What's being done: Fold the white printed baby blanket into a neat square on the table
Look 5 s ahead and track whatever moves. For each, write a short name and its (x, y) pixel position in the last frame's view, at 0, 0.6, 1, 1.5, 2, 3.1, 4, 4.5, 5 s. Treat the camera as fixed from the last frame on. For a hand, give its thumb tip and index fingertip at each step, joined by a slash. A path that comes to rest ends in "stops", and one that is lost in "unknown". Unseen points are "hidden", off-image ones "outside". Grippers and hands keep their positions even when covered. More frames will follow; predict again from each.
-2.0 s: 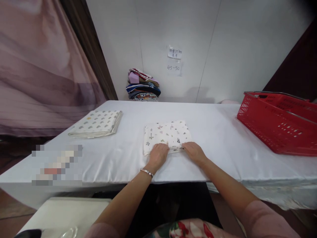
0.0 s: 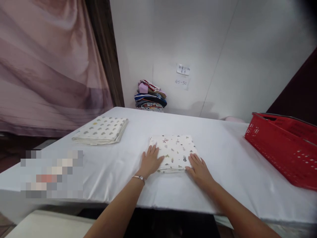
left hand: (163, 156)/(159, 148) (163, 158)/(160, 150) (165, 143)/(159, 138) (162, 144)/(158, 138) (162, 144)/(159, 138) (151, 161)/(150, 157) (149, 171)/(150, 167) (149, 170)/(149, 169) (147, 171)/(148, 169)
right hand: (188, 168)/(188, 158) (178, 144)/(181, 139) (178, 145)/(181, 139) (164, 144)/(164, 138) (179, 142)/(181, 137) (188, 163)/(184, 156) (183, 171)/(177, 162) stops

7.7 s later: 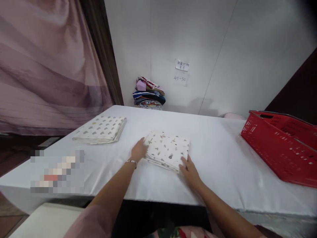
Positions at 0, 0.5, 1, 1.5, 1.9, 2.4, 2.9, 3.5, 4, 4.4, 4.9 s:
left hand: (147, 146)/(144, 139) (145, 148)/(142, 146) (153, 134)/(154, 127) (161, 154)/(153, 144) (155, 155)/(152, 146) (153, 166)/(153, 159) (148, 169)/(150, 166) (151, 172)/(150, 172) (149, 173)/(152, 172) (147, 171)/(149, 171) (150, 172)/(151, 171)
right hand: (181, 166)/(182, 159) (184, 146)/(184, 141) (187, 155)/(188, 153) (188, 156)/(192, 151) (187, 165)/(190, 158) (176, 170)/(175, 162) (160, 171)/(157, 168) (156, 167)/(154, 170) (154, 173)/(152, 171) (155, 168)/(153, 170) (155, 170)/(153, 171)

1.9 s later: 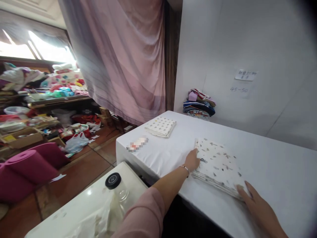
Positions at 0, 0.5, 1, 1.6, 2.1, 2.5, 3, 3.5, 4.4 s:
left hand: (199, 159)/(197, 149) (195, 168)/(196, 161) (191, 168)/(193, 166) (194, 172)/(193, 171) (192, 172)/(194, 172) (190, 169)/(192, 170) (193, 171)/(194, 171) stops
right hand: (238, 186)/(244, 182) (223, 184)/(221, 175) (203, 175)/(201, 170) (200, 169)/(197, 171) (197, 174)/(195, 171) (199, 169)/(196, 171) (198, 171)/(195, 171) (198, 171)/(194, 170) (196, 173)/(193, 170)

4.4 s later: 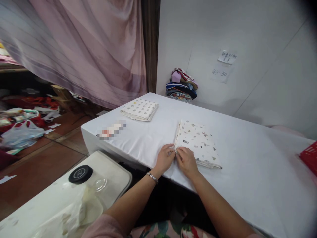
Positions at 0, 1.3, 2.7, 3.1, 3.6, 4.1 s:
right hand: (177, 154)/(175, 152) (180, 153)/(177, 149) (181, 152)/(178, 147) (181, 152)/(179, 147) (182, 150)/(179, 147) (178, 154)/(176, 147)

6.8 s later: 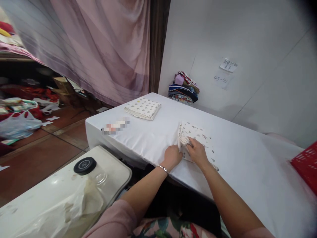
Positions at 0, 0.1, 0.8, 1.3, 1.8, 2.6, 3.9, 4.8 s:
left hand: (181, 153)/(180, 153) (180, 151)/(178, 151) (178, 143)/(174, 141) (178, 143)/(175, 142) (178, 143)/(175, 142) (178, 143)/(176, 143) (179, 154)/(175, 148) (179, 149)/(177, 144)
right hand: (189, 144)/(186, 137) (190, 144)/(186, 137) (179, 150)/(177, 146) (184, 156)/(182, 143) (207, 167)/(208, 156) (202, 162)/(200, 153) (214, 169)/(209, 159) (187, 143)/(188, 137)

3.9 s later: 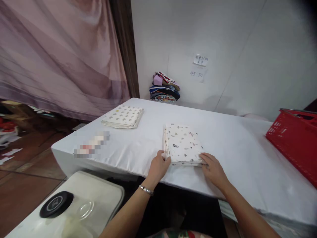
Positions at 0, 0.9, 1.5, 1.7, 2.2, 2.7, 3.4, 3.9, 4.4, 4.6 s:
white printed baby blanket: (183, 145) (183, 145) (182, 145) (182, 145) (181, 148) (184, 146) (184, 97) (174, 138) stops
left hand: (169, 158)/(164, 152) (168, 153)/(165, 149) (167, 156)/(169, 152) (167, 156)/(169, 152) (167, 157)/(169, 152) (167, 158)/(161, 146) (157, 106)/(157, 100) (155, 157)/(161, 151) (157, 153)/(160, 149) (155, 151)/(158, 151)
right hand: (205, 164)/(199, 155) (176, 145)/(176, 138) (165, 136)/(166, 130) (165, 136)/(167, 130) (170, 131)/(165, 128) (172, 127)/(170, 126) (203, 93)/(204, 86) (202, 152)/(194, 144) (197, 146)/(201, 150) (198, 144)/(202, 147)

